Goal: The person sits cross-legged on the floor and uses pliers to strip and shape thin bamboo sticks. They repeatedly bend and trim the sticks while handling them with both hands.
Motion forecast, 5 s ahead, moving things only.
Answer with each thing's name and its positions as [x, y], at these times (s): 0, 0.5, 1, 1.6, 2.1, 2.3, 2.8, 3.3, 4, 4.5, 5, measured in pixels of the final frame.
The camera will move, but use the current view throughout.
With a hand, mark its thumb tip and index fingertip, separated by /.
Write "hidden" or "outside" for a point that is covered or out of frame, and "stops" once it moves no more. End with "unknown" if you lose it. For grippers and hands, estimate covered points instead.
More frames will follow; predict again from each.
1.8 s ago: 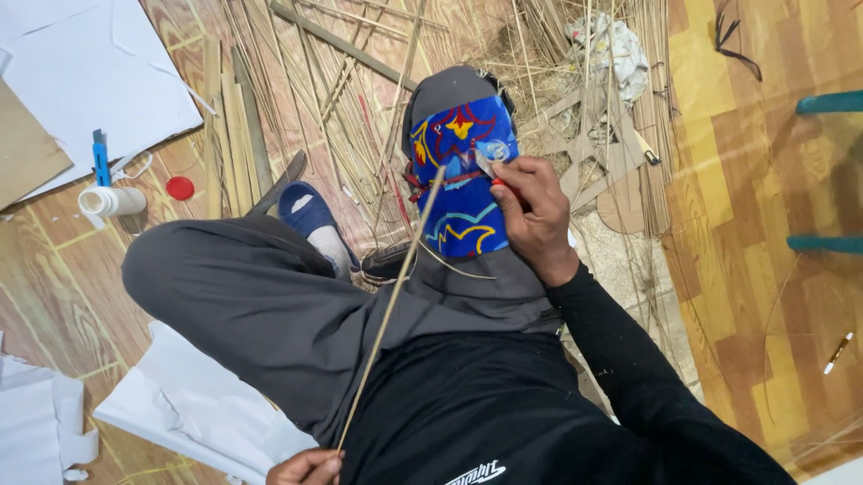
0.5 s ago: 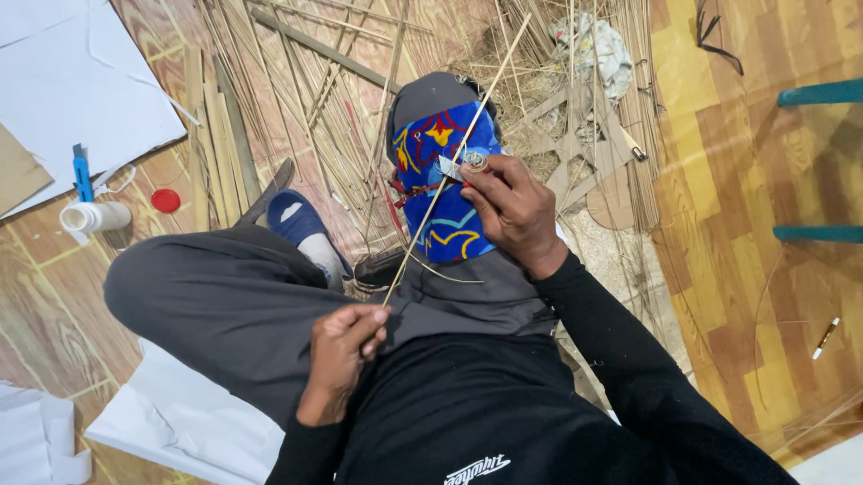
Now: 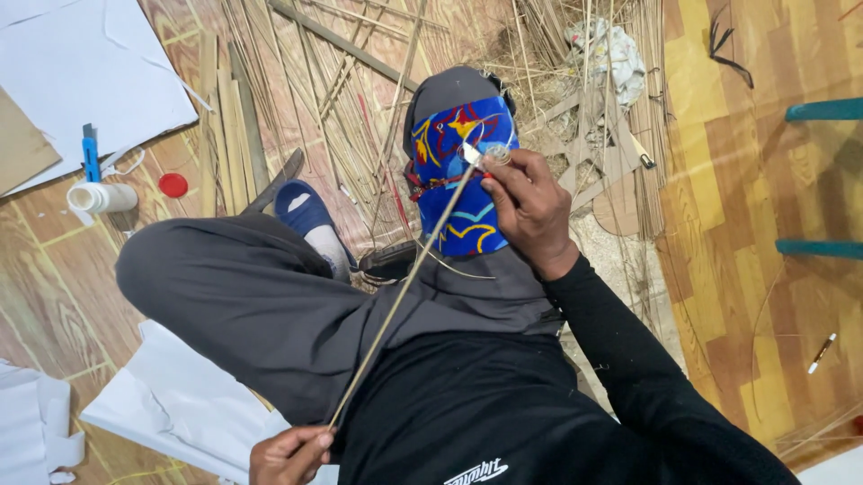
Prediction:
thin bamboo stick: [380, 337] [414, 169] [456, 178] [454, 181] [447, 190] [455, 172] [456, 180] [445, 198] [397, 301] [388, 324] [404, 258]
red utility knife: [492, 176] [506, 177] [494, 187] [490, 184] [490, 181] [482, 192] [492, 183] [492, 181] [489, 182] [483, 182] [514, 164]
left hand: [326, 438]/[331, 430] [374, 304]/[382, 299] [434, 229]/[435, 229] [434, 236]/[438, 235] [427, 244]/[429, 244] [442, 218]/[445, 219] [437, 229]/[440, 230] [399, 305]/[403, 302] [358, 405]/[358, 395] [353, 436]/[355, 424] unknown
right hand: [487, 180]/[488, 160] [501, 179]/[503, 162] [479, 193]/[475, 175] [476, 193]/[472, 176] [473, 192]/[470, 175] [470, 199]/[464, 182] [473, 193]/[470, 174] [476, 189]/[474, 171] [474, 186]/[475, 170] [470, 186]/[471, 164] [504, 160]/[503, 145]

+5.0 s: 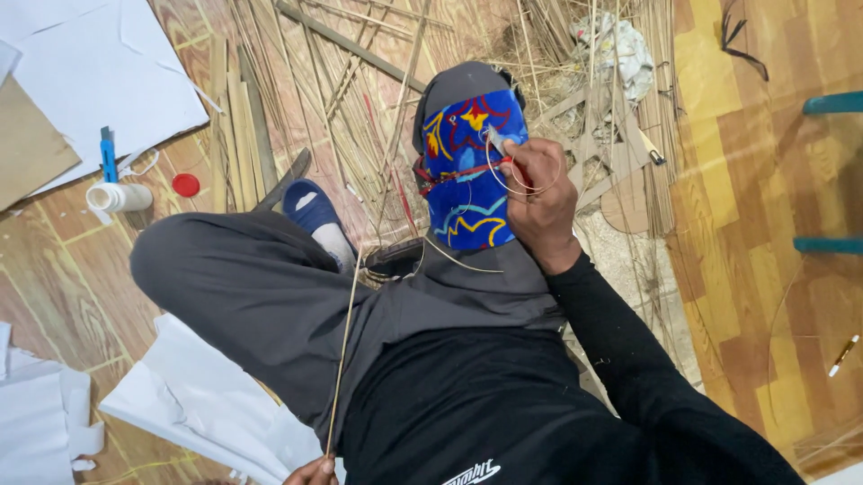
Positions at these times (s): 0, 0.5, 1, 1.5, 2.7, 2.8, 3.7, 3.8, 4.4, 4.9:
thin bamboo stick: [407, 259] [430, 162] [480, 146] [476, 148] [465, 179] [453, 205] [377, 234] [433, 160] [492, 128] [484, 143]
red utility knife: [515, 167] [540, 159] [505, 196] [497, 192] [505, 181] [505, 181] [543, 170] [551, 161] [498, 188] [502, 182]
right hand: [505, 163]/[505, 148] [522, 144]/[523, 121] [496, 201]/[497, 178] [482, 195]/[479, 179] [489, 184]/[487, 168] [489, 183]/[489, 167] [531, 152]/[531, 141] [555, 126]/[549, 130] [487, 191]/[484, 173] [486, 184]/[485, 168]

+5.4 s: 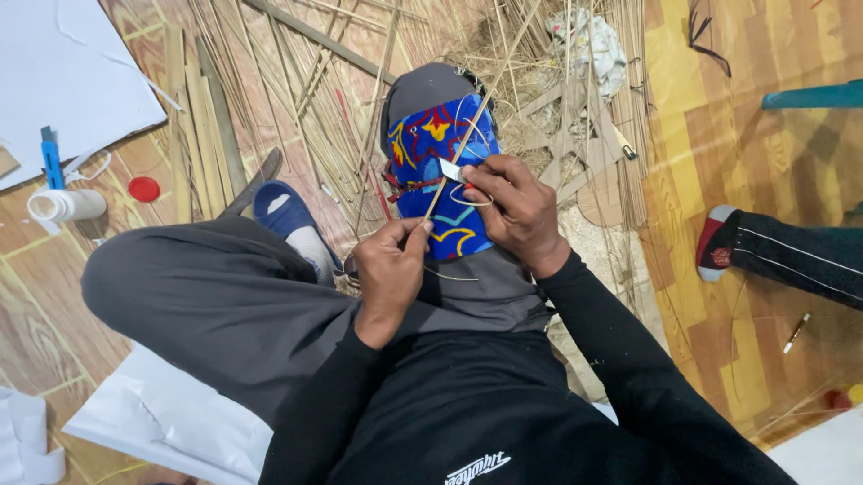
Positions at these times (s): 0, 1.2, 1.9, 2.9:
thin bamboo stick: [462, 145] [422, 226] [299, 393] [448, 165]
left hand: [424, 222]/[427, 220] [369, 333]/[369, 324] [298, 419]/[303, 416] [398, 260]/[401, 260]
right hand: [466, 189]/[464, 173] [470, 190]/[471, 170] [480, 178]/[481, 159] [463, 189]/[462, 174]

